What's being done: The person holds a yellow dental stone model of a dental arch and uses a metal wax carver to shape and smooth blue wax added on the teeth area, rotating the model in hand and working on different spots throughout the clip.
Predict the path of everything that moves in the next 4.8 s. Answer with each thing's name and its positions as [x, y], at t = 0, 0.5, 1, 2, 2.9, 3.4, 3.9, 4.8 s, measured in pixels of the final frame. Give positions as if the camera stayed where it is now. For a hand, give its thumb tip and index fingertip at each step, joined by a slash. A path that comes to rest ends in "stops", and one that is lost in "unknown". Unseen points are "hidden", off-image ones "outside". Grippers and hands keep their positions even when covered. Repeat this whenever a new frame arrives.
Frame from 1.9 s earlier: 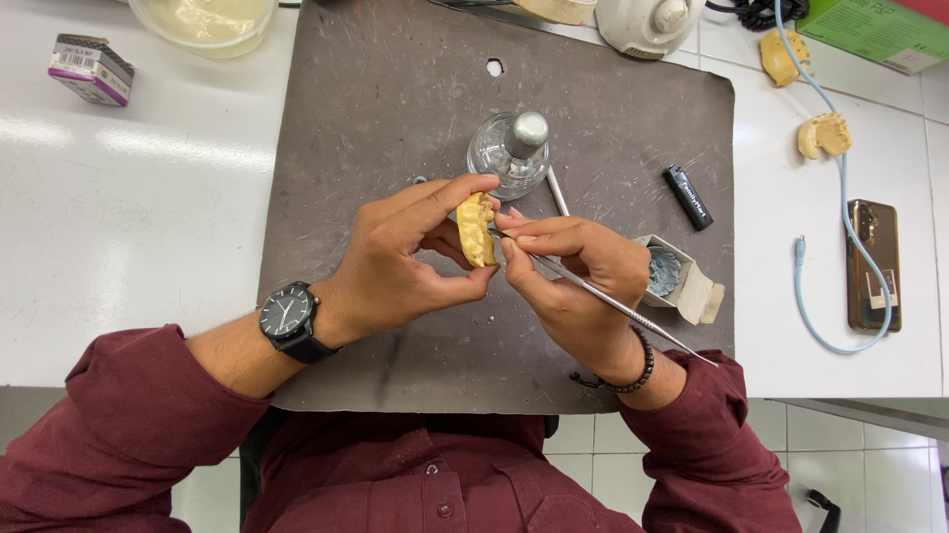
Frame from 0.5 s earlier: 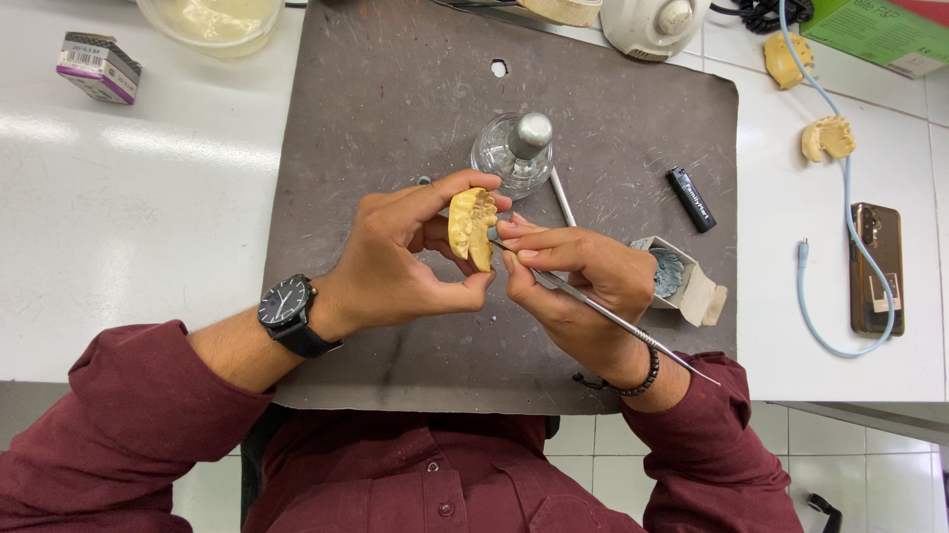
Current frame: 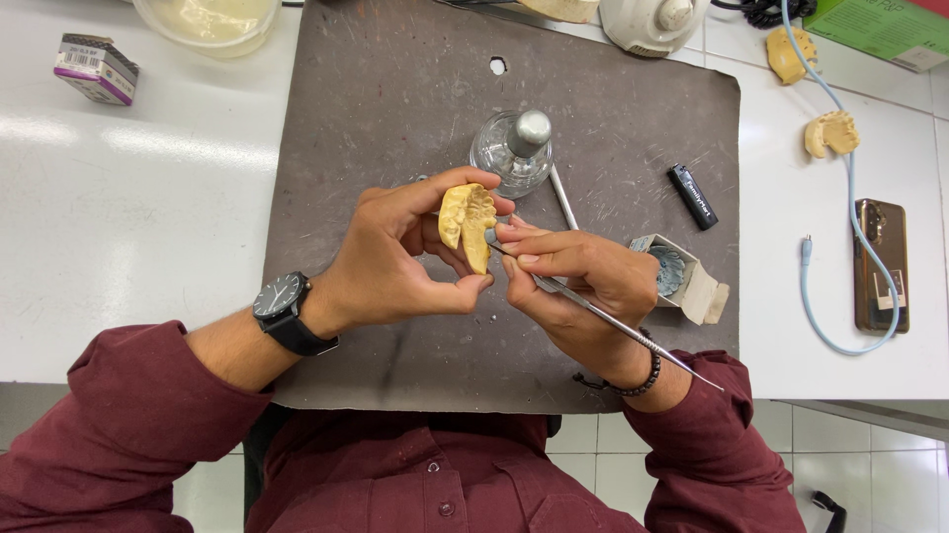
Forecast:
yellow dental arch model with blue wax: [469, 221] [463, 205] [462, 191] [474, 222] [474, 218] [473, 219] [473, 217] [496, 213]
metal wax carver: [603, 314] [661, 298] [692, 305] [614, 301] [615, 303] [614, 303] [615, 306] [699, 288]
left hand: [483, 282]/[499, 176] [472, 270]/[494, 168] [461, 256]/[480, 146] [498, 279]/[504, 177] [493, 286]/[505, 184] [492, 287]/[507, 186] [488, 288]/[507, 188] [467, 255]/[502, 177]
right hand: [506, 260]/[528, 259] [575, 231]/[585, 225] [619, 253]/[559, 232] [522, 257]/[542, 257] [520, 262]/[544, 262] [520, 263]/[544, 263] [518, 267]/[543, 269] [680, 228]/[589, 230]

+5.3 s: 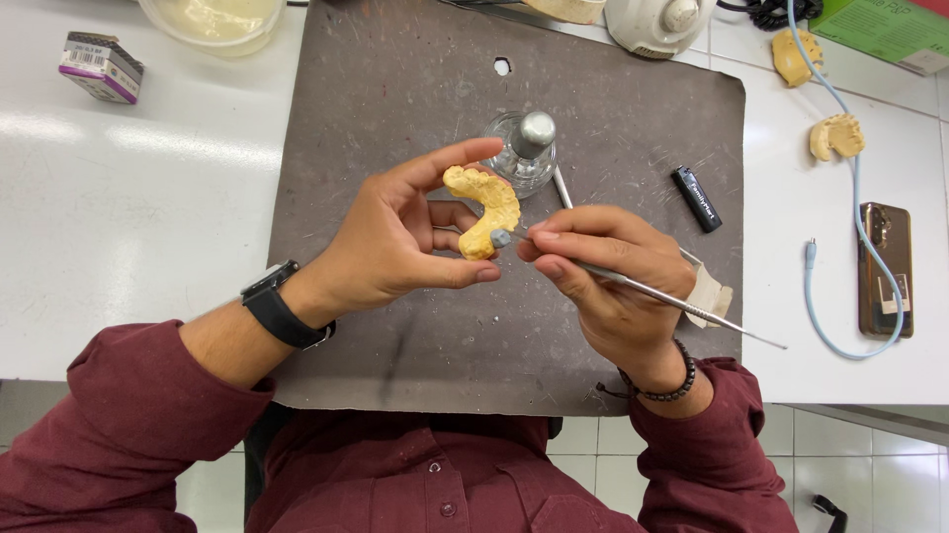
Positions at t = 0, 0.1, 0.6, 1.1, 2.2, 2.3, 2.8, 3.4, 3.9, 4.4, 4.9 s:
yellow dental arch model with blue wax: [495, 206] [497, 209] [493, 208] [493, 205] [492, 206] [493, 205] [493, 205] [487, 195] [498, 208] [481, 215] [484, 226]
metal wax carver: [649, 292] [639, 289] [619, 314] [612, 319] [612, 320] [607, 319] [627, 318] [695, 285] [627, 288] [641, 288] [621, 307]
left hand: [489, 273]/[502, 145] [489, 276]/[502, 142] [488, 278]/[499, 140] [487, 271]/[499, 145] [486, 271]/[499, 149] [487, 272]/[500, 150] [486, 269]/[500, 150] [469, 249]/[486, 146] [477, 255]/[490, 156] [500, 250]/[491, 183] [498, 256]/[495, 205]
right hand: [540, 258]/[544, 234] [531, 261]/[547, 245] [520, 265]/[543, 260] [514, 262]/[537, 262] [513, 264]/[535, 262] [513, 265]/[534, 262] [532, 262]/[553, 262] [610, 237]/[553, 212] [552, 246]/[552, 223] [541, 249]/[558, 232] [520, 258]/[538, 253]

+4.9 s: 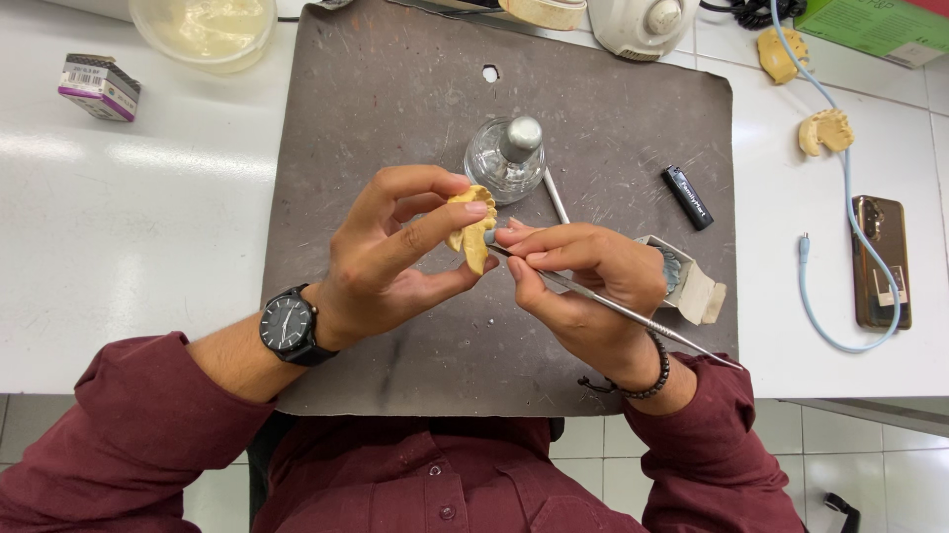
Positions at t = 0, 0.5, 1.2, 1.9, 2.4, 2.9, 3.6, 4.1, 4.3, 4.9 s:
yellow dental arch model with blue wax: [476, 230] [476, 229] [462, 197] [483, 206] [486, 212] stops
metal wax carver: [614, 305] [610, 298] [679, 276] [620, 284] [629, 286] [617, 303] [608, 313] stops
left hand: [491, 259]/[485, 209] [488, 252]/[486, 208] [481, 257]/[444, 135] [472, 266]/[465, 151] [480, 269]/[471, 156] [483, 270]/[470, 152] [476, 265]/[465, 155] [476, 270]/[467, 158] stops
right hand: [513, 260]/[531, 254] [514, 254]/[531, 255] [592, 230]/[568, 215] [540, 255]/[544, 235] [536, 250]/[546, 227] [519, 258]/[535, 251] [511, 262]/[532, 261] stops

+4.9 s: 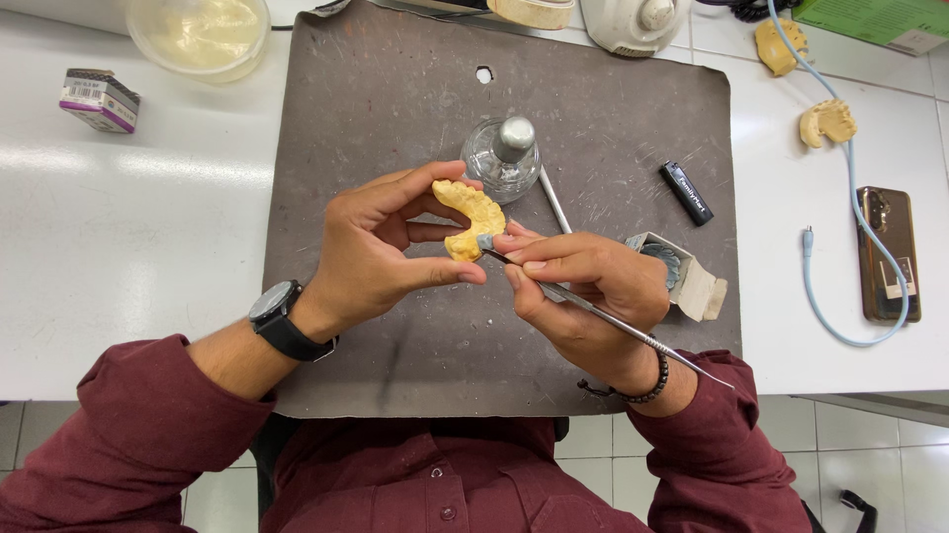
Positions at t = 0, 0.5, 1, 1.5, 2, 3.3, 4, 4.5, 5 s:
yellow dental arch model with blue wax: [482, 215] [480, 214] [481, 213] [478, 221] [477, 221] [464, 213] [445, 230] [453, 239] [454, 241]
metal wax carver: [608, 317] [608, 316] [603, 322] [606, 325] [599, 327] [617, 281] [592, 286] [600, 288] [591, 295]
left hand: [473, 275]/[465, 162] [470, 274]/[464, 160] [469, 274]/[464, 161] [467, 269]/[473, 173] [467, 266]/[473, 175] [437, 190]/[472, 197] [476, 250]/[471, 234] [486, 264]/[462, 231] [483, 266]/[460, 236]
right hand: [510, 268]/[531, 263] [507, 269]/[530, 265] [506, 269]/[528, 270] [505, 278]/[530, 271] [502, 277]/[527, 274] [568, 246]/[531, 238] [506, 247]/[514, 228] [506, 257]/[519, 244] [500, 259]/[518, 259]

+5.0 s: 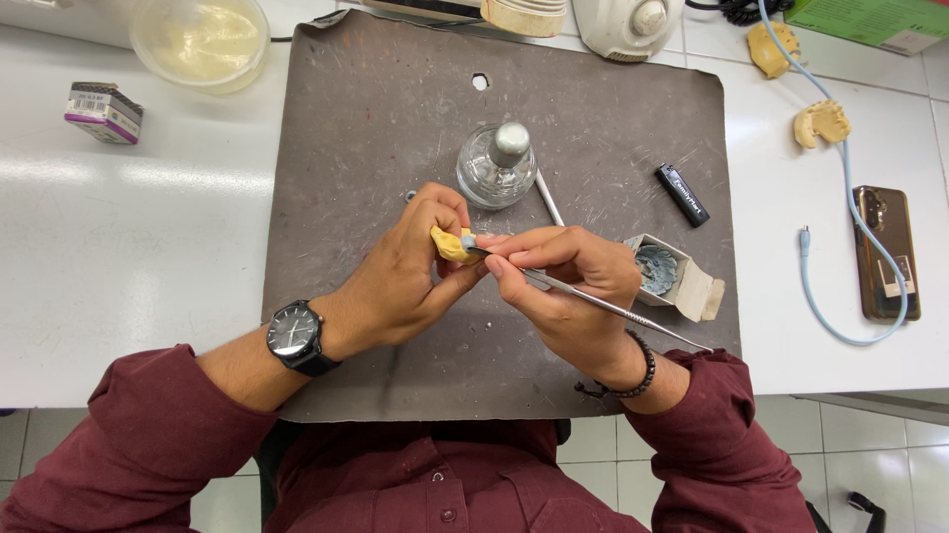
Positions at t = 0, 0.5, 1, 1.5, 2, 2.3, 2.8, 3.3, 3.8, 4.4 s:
left hand: [482, 270]/[459, 241] [480, 269]/[460, 236] [479, 263]/[456, 235] [478, 266]/[456, 237] [481, 278]/[463, 243] [488, 287]/[468, 249] [488, 286]/[466, 247] [487, 283]/[465, 247] [485, 285]/[465, 248] [484, 293]/[472, 246]

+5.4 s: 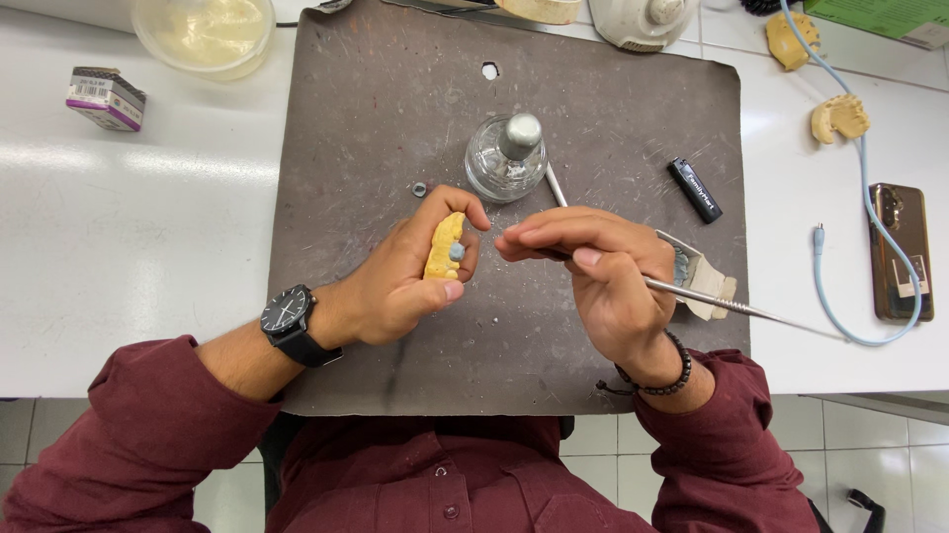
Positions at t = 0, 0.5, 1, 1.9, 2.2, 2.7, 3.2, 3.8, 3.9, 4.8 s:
metal wax carver: [690, 293] [606, 285] [598, 298] [590, 322] [584, 320] [592, 328] [585, 319] [589, 321] [598, 312] [582, 312]
left hand: [457, 292]/[476, 226] [498, 282]/[468, 225] [490, 273]/[462, 234] [478, 262]/[458, 234] [477, 260]/[457, 235] [485, 280]/[456, 237] [488, 279]/[465, 238] [488, 279]/[470, 237] [491, 287]/[473, 238] [477, 286]/[468, 243]
right hand: [585, 250]/[539, 242] [522, 253]/[519, 237] [509, 272]/[518, 257] [495, 277]/[513, 277] [494, 277]/[512, 277] [499, 287]/[517, 283] [500, 280]/[516, 273] [498, 282]/[518, 280] [503, 278]/[521, 273] [491, 269]/[507, 269]

